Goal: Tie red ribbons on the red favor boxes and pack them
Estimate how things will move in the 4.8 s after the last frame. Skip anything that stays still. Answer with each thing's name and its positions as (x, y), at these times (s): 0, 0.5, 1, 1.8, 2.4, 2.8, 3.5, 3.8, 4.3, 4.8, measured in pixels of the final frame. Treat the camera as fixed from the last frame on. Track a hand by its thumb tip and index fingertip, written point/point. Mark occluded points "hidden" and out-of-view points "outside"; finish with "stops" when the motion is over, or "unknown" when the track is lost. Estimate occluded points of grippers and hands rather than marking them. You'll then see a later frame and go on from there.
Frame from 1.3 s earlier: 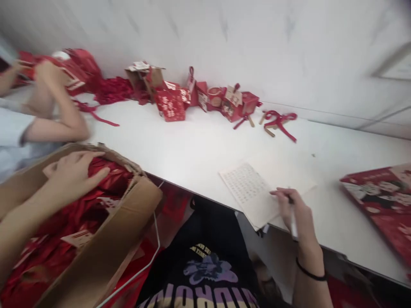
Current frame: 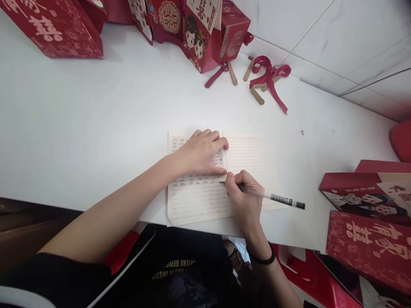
clear pen with black cap: (266, 195) (263, 195) (265, 194) (238, 185) hidden hidden hidden hidden hidden hidden
red floral favor box with gold characters: (55, 26) (55, 26) (55, 26) (55, 26) (50, 18) (92, 60) (144, 222) (133, 242) outside outside
left hand: (227, 171)/(225, 151) (226, 170)/(224, 152) (226, 171)/(225, 151) (151, 89)/(146, 72) outside unknown
right hand: (229, 173)/(238, 192) (228, 176)/(237, 192) (231, 177)/(239, 193) (240, 175)/(236, 183) unknown

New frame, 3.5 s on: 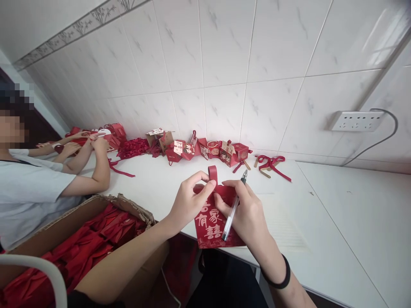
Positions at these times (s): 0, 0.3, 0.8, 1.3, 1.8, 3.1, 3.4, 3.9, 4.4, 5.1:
clear pen with black cap: (234, 208) (230, 215) (215, 248) (184, 258) (176, 248) (166, 246) (156, 268) (182, 289) (200, 289) (208, 265)
red floral favor box with gold characters: (217, 218) (214, 225) (211, 264) (207, 286) (172, 245) (185, 260) (175, 274) (167, 283) (170, 284) outside
left hand: (214, 181)/(210, 188) (207, 187)/(204, 180) (180, 237)/(190, 222) (138, 294)/(148, 284) (85, 272)/(99, 267) outside outside outside outside unknown
right hand: (219, 192)/(222, 186) (216, 196)/(216, 192) (191, 231)/(195, 233) (158, 248)/(168, 246) (154, 246)/(165, 229) (149, 253)/(162, 244) (133, 277)/(153, 262) (154, 299)/(167, 274) (172, 303)/(180, 278) (189, 265)/(189, 258)

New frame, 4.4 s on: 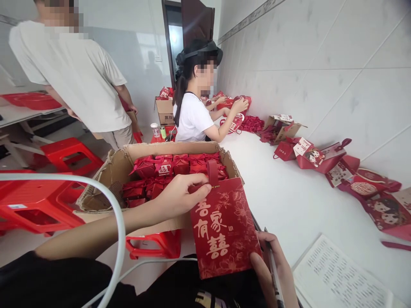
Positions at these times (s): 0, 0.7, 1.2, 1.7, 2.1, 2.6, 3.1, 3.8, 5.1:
clear pen with black cap: (274, 272) (286, 269) (289, 279) hidden outside outside outside outside outside
red floral favor box with gold characters: (223, 228) (136, 155) (142, 195) hidden hidden hidden hidden hidden hidden
left hand: (209, 185)/(202, 197) (128, 148)/(125, 149) (142, 201)/(139, 202) (284, 198)/(278, 192) outside/(378, 290) outside/(379, 307) outside/(376, 307) outside/(374, 306) (375, 237)/(371, 240)
right hand: (248, 247)/(254, 241) (268, 244)/(263, 238) (264, 250)/(262, 245) outside outside outside outside outside outside

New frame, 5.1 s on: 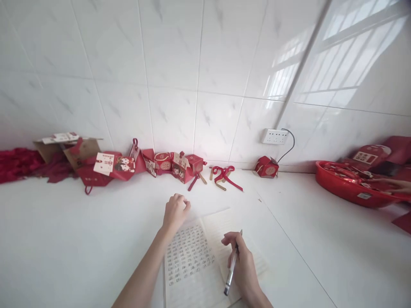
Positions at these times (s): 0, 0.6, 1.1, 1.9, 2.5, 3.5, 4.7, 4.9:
clear pen with black cap: (232, 265) (225, 249) stops
cartoon couple favor box with cream flap: (182, 168) (182, 168) (180, 171) (222, 243) (224, 253) (229, 253) stops
left hand: (187, 202)/(188, 205) (177, 204)/(180, 202) (178, 206)/(182, 202) (215, 214)/(213, 205) (222, 221)/(224, 219) (223, 229)/(234, 216) stops
right hand: (230, 243)/(225, 240) (221, 224)/(217, 206) (180, 161)/(183, 163) (242, 217)/(236, 217) (230, 229)/(237, 222) (233, 227)/(236, 227) stops

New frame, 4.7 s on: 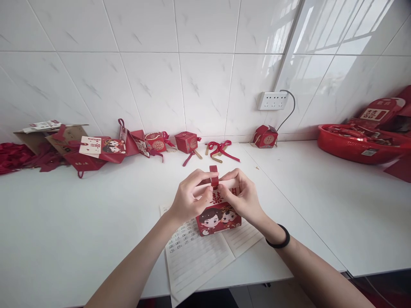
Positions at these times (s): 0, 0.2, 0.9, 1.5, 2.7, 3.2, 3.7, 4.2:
cartoon couple favor box with cream flap: (218, 210) (218, 211) (218, 210) (217, 206) outside outside hidden hidden
left hand: (212, 188)/(219, 177) (211, 187)/(218, 177) (211, 188)/(218, 175) (204, 196)/(197, 161) unknown
right hand: (218, 184)/(225, 185) (219, 184)/(225, 185) (219, 183)/(224, 184) (225, 177)/(222, 174) unknown

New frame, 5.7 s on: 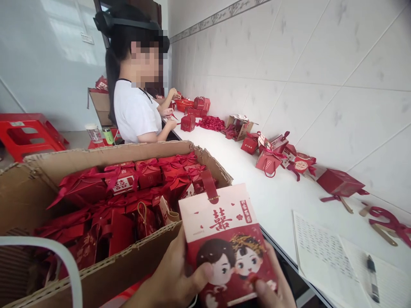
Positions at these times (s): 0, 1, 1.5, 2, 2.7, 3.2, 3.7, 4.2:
clear pen with black cap: (373, 281) (373, 281) (373, 281) (376, 273) outside outside (403, 284) (402, 284)
open lined notebook: (354, 269) (354, 269) (354, 269) (354, 269) (354, 269) (367, 265) (364, 259) (364, 259)
cartoon couple favor box with cream flap: (226, 248) (214, 192) (205, 190) (199, 183) hidden hidden hidden hidden
left hand: (211, 262)/(207, 219) (197, 225)/(197, 222) (197, 221)/(195, 218) unknown
right hand: (270, 261)/(256, 228) (194, 177)/(204, 177) (204, 176)/(210, 180) (374, 271)/(374, 269) outside (360, 239)/(360, 249) (335, 250)/(356, 271) (335, 251)/(356, 271)

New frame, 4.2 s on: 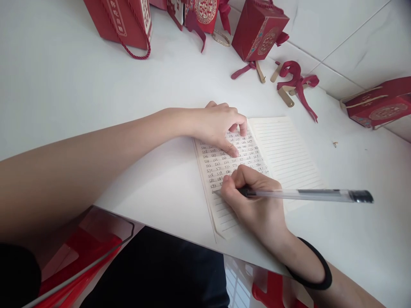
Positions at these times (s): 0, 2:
clear pen with black cap: (295, 194) (268, 135)
red favor box with rope handle: (121, 21) (103, 12)
left hand: (239, 135)/(236, 132) (209, 92)/(225, 112)
right hand: (226, 178)/(246, 199) (96, 8)/outside

